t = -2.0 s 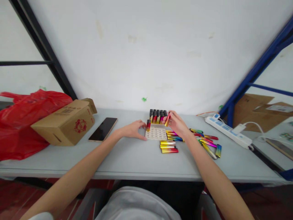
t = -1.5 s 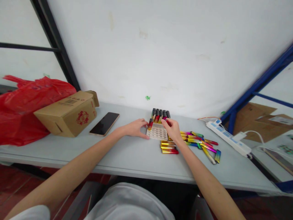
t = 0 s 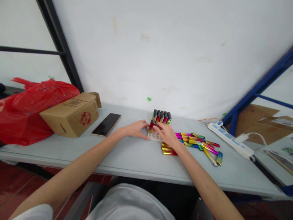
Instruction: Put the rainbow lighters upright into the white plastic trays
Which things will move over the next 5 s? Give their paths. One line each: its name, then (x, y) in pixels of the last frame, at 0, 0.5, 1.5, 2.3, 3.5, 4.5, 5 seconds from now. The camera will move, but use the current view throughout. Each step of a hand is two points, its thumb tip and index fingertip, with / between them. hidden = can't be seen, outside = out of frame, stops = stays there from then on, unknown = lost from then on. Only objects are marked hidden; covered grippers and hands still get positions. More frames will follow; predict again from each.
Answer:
magenta and gold lighter: hidden hidden (181, 122) (171, 123) (167, 123) (153, 129) (151, 130)
right hand: (153, 127)/(155, 131) (151, 128)/(153, 131) (180, 123)/(178, 122) (164, 119)/(167, 127) (162, 121)/(163, 127) (151, 131)/(152, 131) (174, 142)/(173, 141)

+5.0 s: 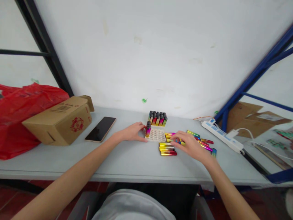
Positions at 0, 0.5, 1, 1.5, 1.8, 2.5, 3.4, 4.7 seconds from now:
red and gold lighter: (168, 153) (173, 145) (166, 117) (161, 129) (163, 128) (158, 128) (149, 134) (143, 133)
right hand: (171, 143)/(170, 142) (179, 144)/(177, 144) (165, 112)/(165, 115) (159, 122)/(161, 132) (161, 119)/(163, 131) (157, 123)/(156, 128) (147, 133)/(153, 138) (177, 115)/(176, 119)

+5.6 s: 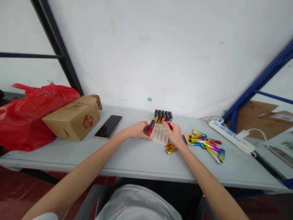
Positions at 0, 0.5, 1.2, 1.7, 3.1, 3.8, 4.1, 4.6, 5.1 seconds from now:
pink and gold lighter: (170, 126) (168, 126) (159, 125) (156, 126) (156, 126) (156, 126) (156, 126) hidden hidden
magenta and gold lighter: hidden hidden hidden hidden (169, 124) (168, 125) (164, 124) (157, 126) (156, 127)
right hand: (164, 122)/(168, 130) (163, 122)/(166, 129) (157, 124)/(161, 129) (167, 129)/(166, 128) (165, 121)/(168, 129) (163, 122)/(166, 128) (162, 123)/(163, 128) (156, 127)/(157, 129) (171, 123)/(172, 127)

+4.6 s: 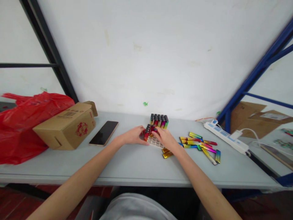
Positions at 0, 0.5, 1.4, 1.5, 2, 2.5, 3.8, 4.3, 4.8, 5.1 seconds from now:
green and gold lighter: hidden hidden hidden (187, 131) (175, 122) (164, 124) (160, 132) (153, 131) (152, 134) (152, 134)
right hand: (152, 132)/(154, 134) (168, 126)/(169, 130) (185, 132)/(184, 129) (187, 132)/(184, 128) (179, 122)/(176, 122) (161, 119)/(161, 123) (158, 126)/(157, 131) (151, 132)/(153, 134) (170, 128)/(170, 130) (173, 131)/(174, 131)

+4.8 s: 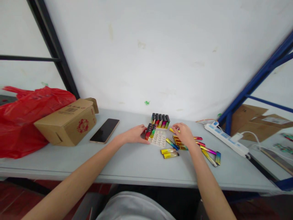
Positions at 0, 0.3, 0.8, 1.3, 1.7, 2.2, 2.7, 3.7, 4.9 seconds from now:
magenta and gold lighter: (174, 131) (175, 131) (173, 124) (170, 128) (169, 129) (168, 129) (156, 133) (151, 135) (151, 136)
red and gold lighter: hidden hidden hidden hidden hidden hidden hidden (187, 138) (170, 125)
right hand: (170, 127)/(171, 129) (174, 131)/(175, 131) (173, 121)/(172, 125) (165, 123)/(167, 132) (164, 126)/(167, 134) (162, 126)/(165, 132) (155, 132)/(158, 137) (186, 139)/(182, 137) (166, 122)/(169, 131)

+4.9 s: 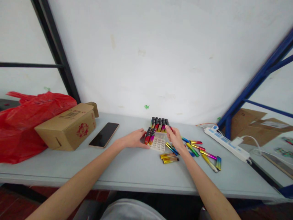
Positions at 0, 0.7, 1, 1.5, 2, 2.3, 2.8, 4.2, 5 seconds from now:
red and gold lighter: (170, 130) (168, 133) (166, 131) (155, 140) (151, 140) (151, 141) stops
blue and gold lighter: (185, 139) (185, 139) (185, 139) (185, 139) (185, 139) (182, 136) (176, 128) (168, 132) (164, 133)
right hand: (165, 126)/(169, 136) (163, 129)/(167, 138) (163, 129)/(163, 134) (152, 140)/(157, 145) (148, 142)/(155, 145) (177, 132)/(177, 134) (176, 130)/(177, 129) (162, 128)/(167, 137) (160, 131)/(163, 136)

